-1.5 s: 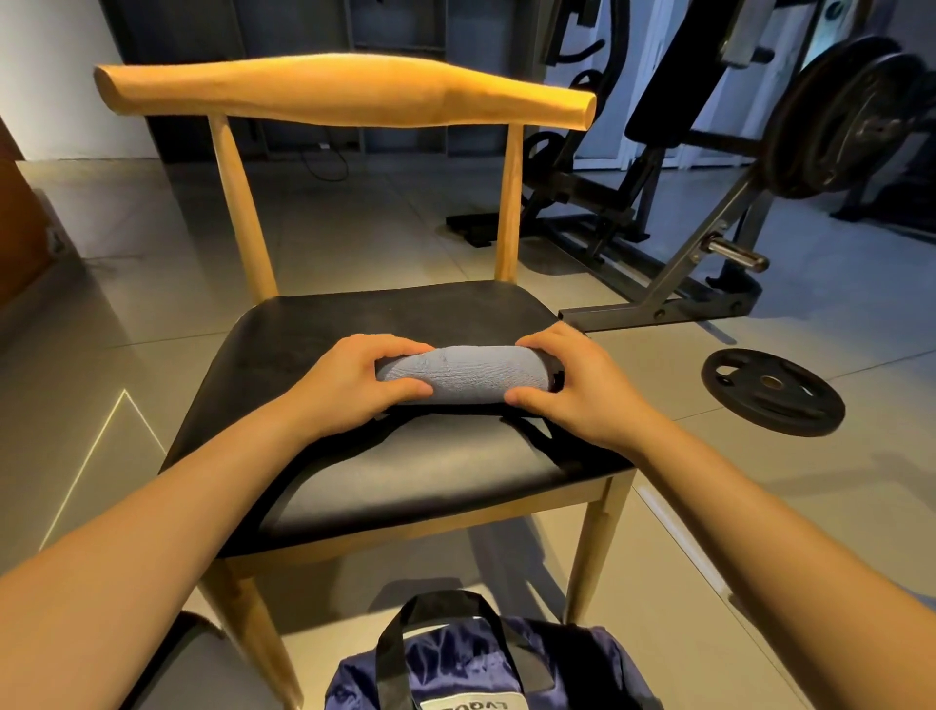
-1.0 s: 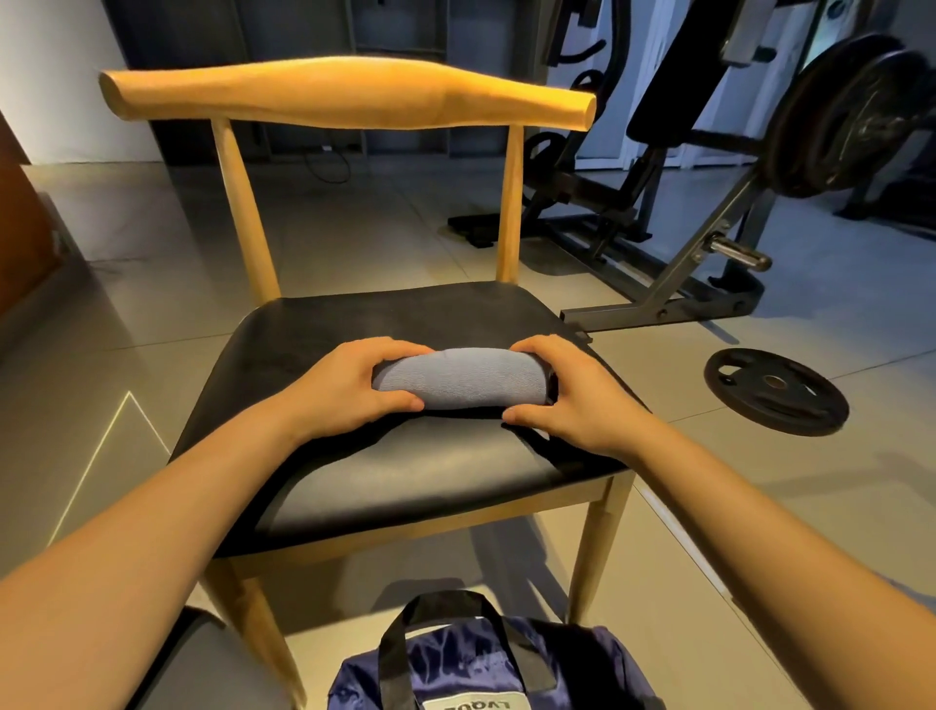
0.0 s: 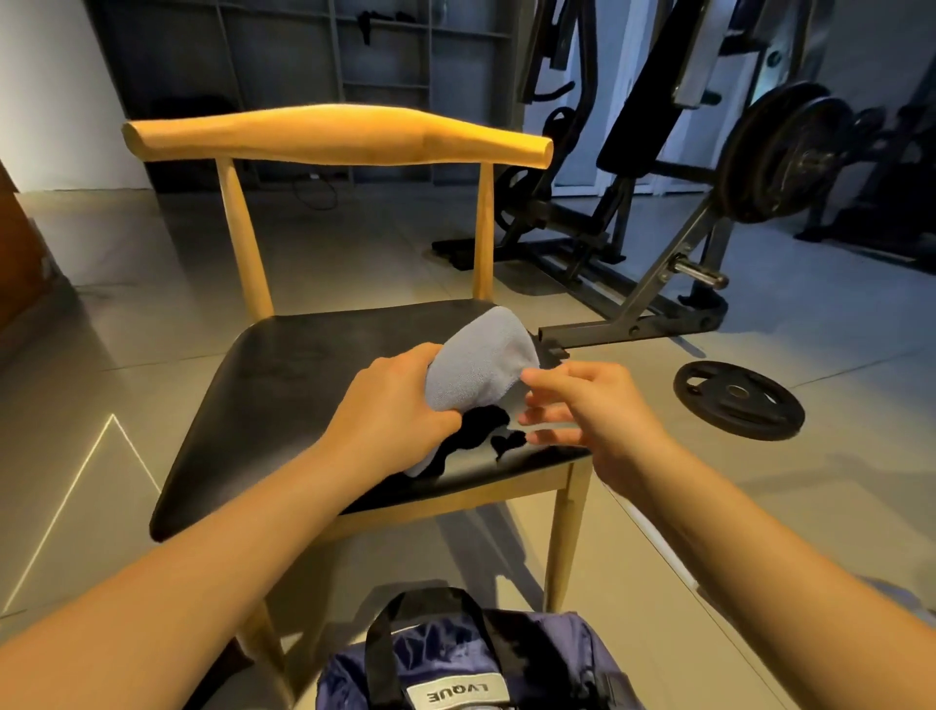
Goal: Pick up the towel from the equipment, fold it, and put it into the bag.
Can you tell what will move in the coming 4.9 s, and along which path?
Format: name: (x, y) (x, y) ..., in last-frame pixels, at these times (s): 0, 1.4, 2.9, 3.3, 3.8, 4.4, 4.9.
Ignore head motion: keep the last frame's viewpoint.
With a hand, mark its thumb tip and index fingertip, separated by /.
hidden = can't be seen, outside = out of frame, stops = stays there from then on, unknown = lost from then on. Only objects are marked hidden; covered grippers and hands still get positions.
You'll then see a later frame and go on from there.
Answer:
rolled blue towel: (462, 381) (615, 582) outside outside (499, 684) stops
navy duffel bag: (468, 666) (468, 666) outside outside outside stops
left hand: (451, 408)/(454, 352) (645, 626)/(596, 557) (496, 705)/(499, 652) (497, 573)/(475, 589) (499, 578)/(481, 591) (505, 585)/(493, 597) (509, 588)/(499, 598)
right hand: (525, 375)/(528, 389) (649, 484)/(644, 453) outside outside (509, 671)/(509, 649) (513, 665)/(526, 664) (523, 704)/(526, 684)

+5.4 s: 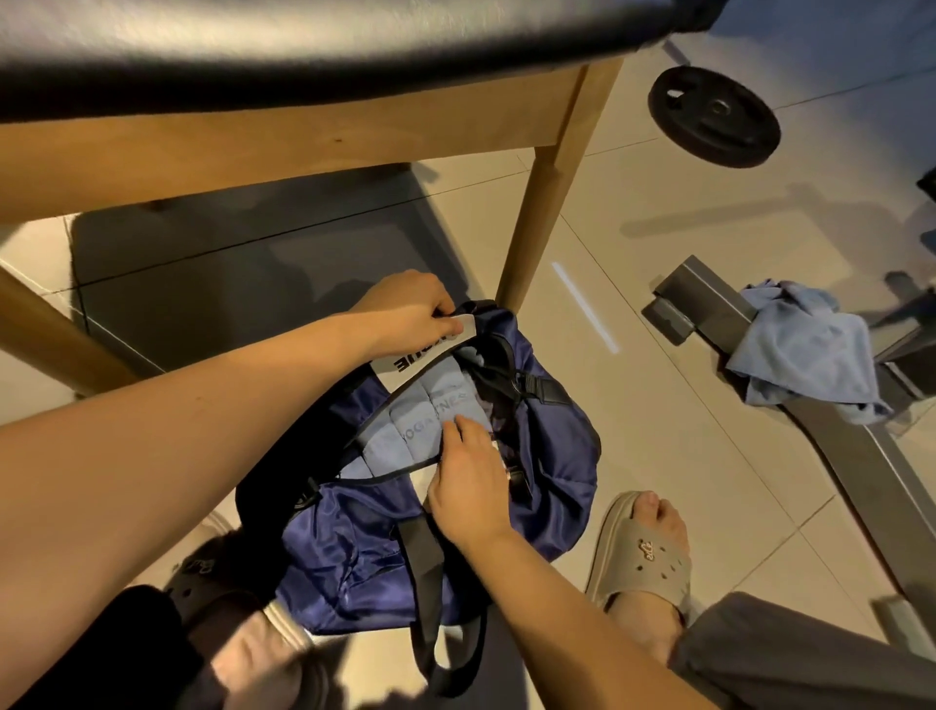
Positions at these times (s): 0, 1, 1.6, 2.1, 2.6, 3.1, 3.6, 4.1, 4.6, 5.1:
navy duffel bag: (421, 471) (436, 528) (414, 335) stops
left hand: (461, 324)/(432, 332) (527, 323)/(515, 318) outside unknown
right hand: (451, 467)/(450, 423) (570, 397)/(555, 407) outside unknown

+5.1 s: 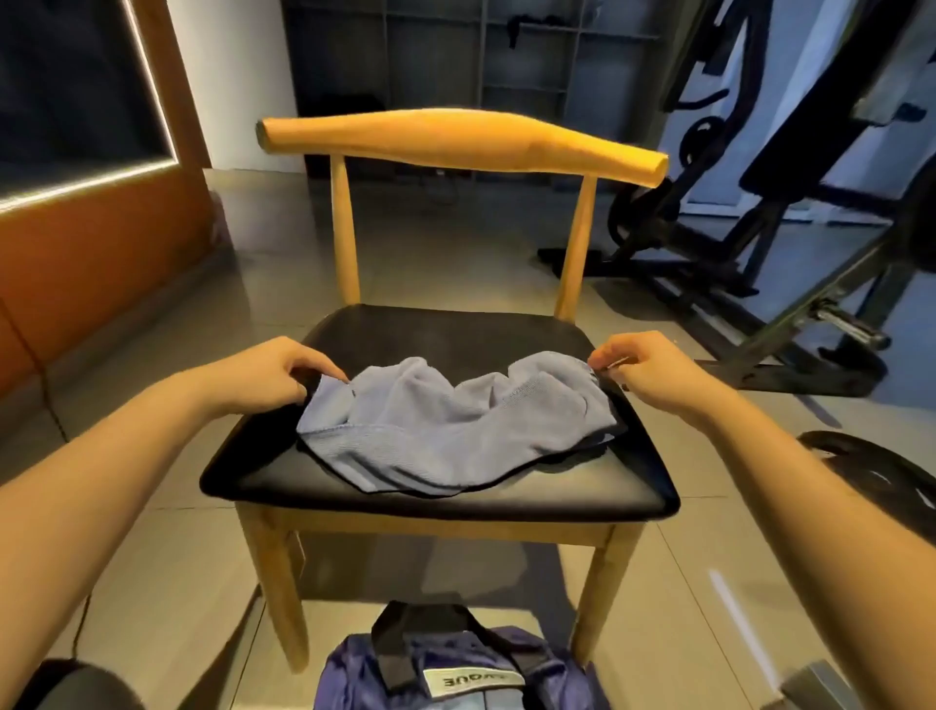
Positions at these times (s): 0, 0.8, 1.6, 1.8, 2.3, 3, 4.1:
blue Yoga Fitness towel: (461, 427) (466, 425) (475, 392) (482, 403) (507, 407) (507, 404) (532, 405)
left hand: (297, 394)/(346, 390) (307, 303)/(320, 309) (381, 262)/(387, 269) (406, 304)/(415, 310) (459, 427)/(477, 399) (464, 324)/(457, 332) (537, 327)/(545, 322)
right hand: (619, 374)/(591, 374) (614, 328)/(618, 336) (617, 342)/(603, 325) (617, 411)/(592, 402) (573, 389)/(588, 391) (576, 352)/(558, 355) (558, 333)/(562, 331)

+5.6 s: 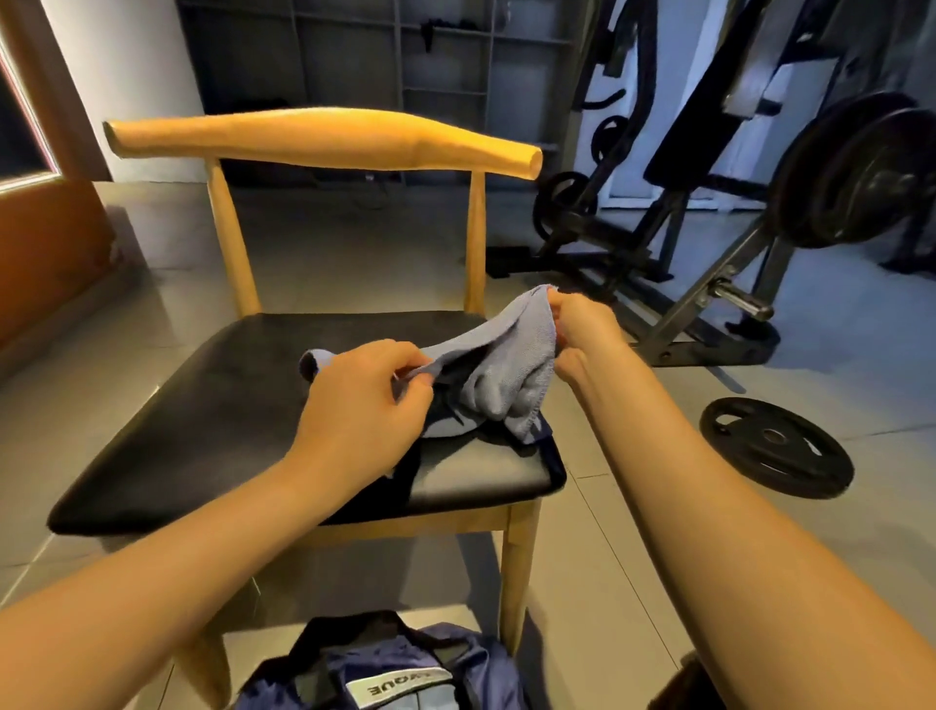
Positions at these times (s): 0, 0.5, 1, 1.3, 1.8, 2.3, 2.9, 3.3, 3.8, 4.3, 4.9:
blue Yoga Fitness towel: (471, 378) (449, 397) (447, 381) (467, 340) (448, 349) (374, 262) (287, 249) (270, 191) (236, 156) (356, 284) (327, 275)
left hand: (422, 373)/(427, 379) (564, 422)/(532, 429) (498, 415)/(495, 422) (404, 335)/(390, 355) (333, 369)/(329, 368) (170, 162)/(185, 157) (42, 63)/(48, 34) outside outside (80, 68)/(103, 59) (118, 239)/(137, 230)

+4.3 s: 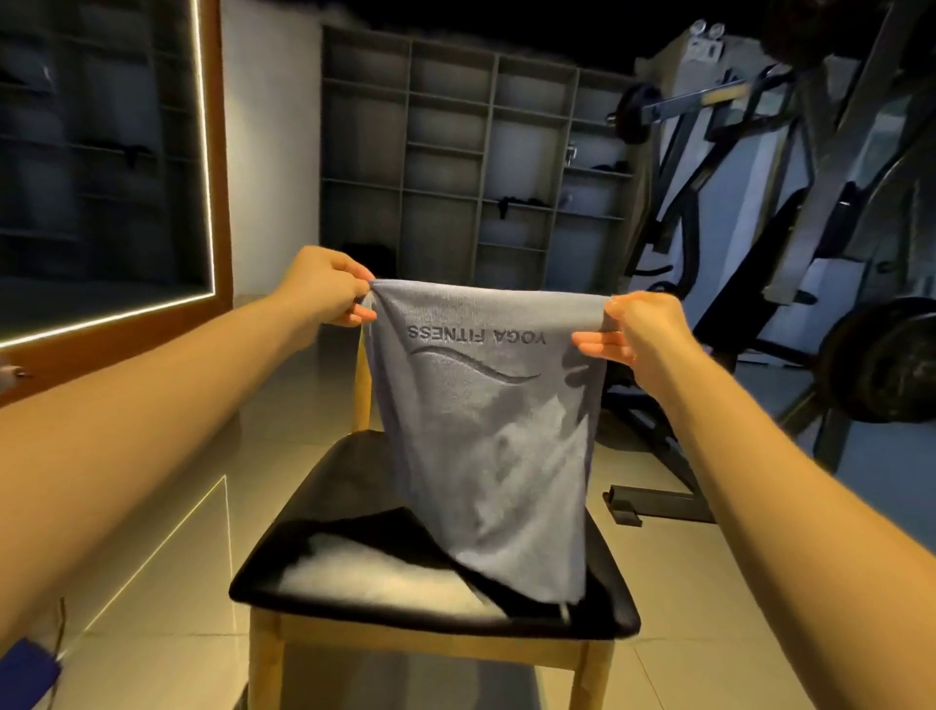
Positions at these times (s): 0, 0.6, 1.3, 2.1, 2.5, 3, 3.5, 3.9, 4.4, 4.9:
blue Yoga Fitness towel: (490, 432) (473, 424) (465, 562) (464, 566) (466, 575) (460, 512) (461, 507) (462, 526) (463, 534) (465, 542)
left hand: (359, 293)/(372, 289) (352, 389)/(365, 385) (336, 589)/(343, 598) (396, 474)/(387, 459) (391, 471)/(383, 470) (390, 401)/(385, 403) (369, 437)/(372, 436) (360, 525)/(363, 525) (351, 553)/(353, 556) (349, 573)/(344, 574)
right hand: (603, 312)/(601, 306) (592, 412)/(585, 407) (617, 626)/(601, 633) (542, 490)/(553, 485) (543, 483)/(548, 487) (540, 432)/(542, 432) (568, 449)/(565, 453) (577, 541)/(570, 536) (579, 545)/(575, 546) (583, 556)/(579, 555)

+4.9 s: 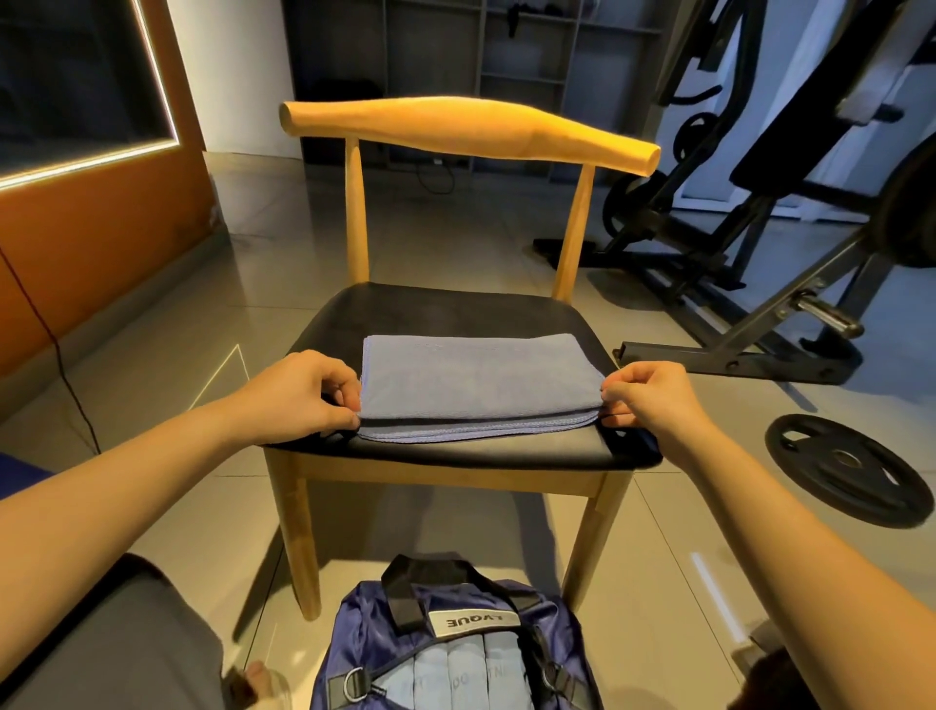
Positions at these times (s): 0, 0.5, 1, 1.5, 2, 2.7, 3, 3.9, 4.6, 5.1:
left hand: (358, 416)/(353, 417) (381, 358)/(397, 355) (352, 366)/(379, 352) (350, 350)/(379, 353) (376, 358)/(388, 351) (413, 327)/(420, 332) (416, 317)/(424, 335) (418, 351)/(402, 350) (402, 354)/(411, 354) (414, 342)/(387, 354)
right hand: (606, 397)/(601, 396) (527, 383)/(525, 376) (394, 441)/(410, 421) (387, 444)/(386, 434) (422, 387)/(426, 401) (396, 374)/(443, 377) (431, 399)/(430, 423) (412, 412)/(418, 424) (423, 421)/(425, 443) (466, 408)/(460, 396)

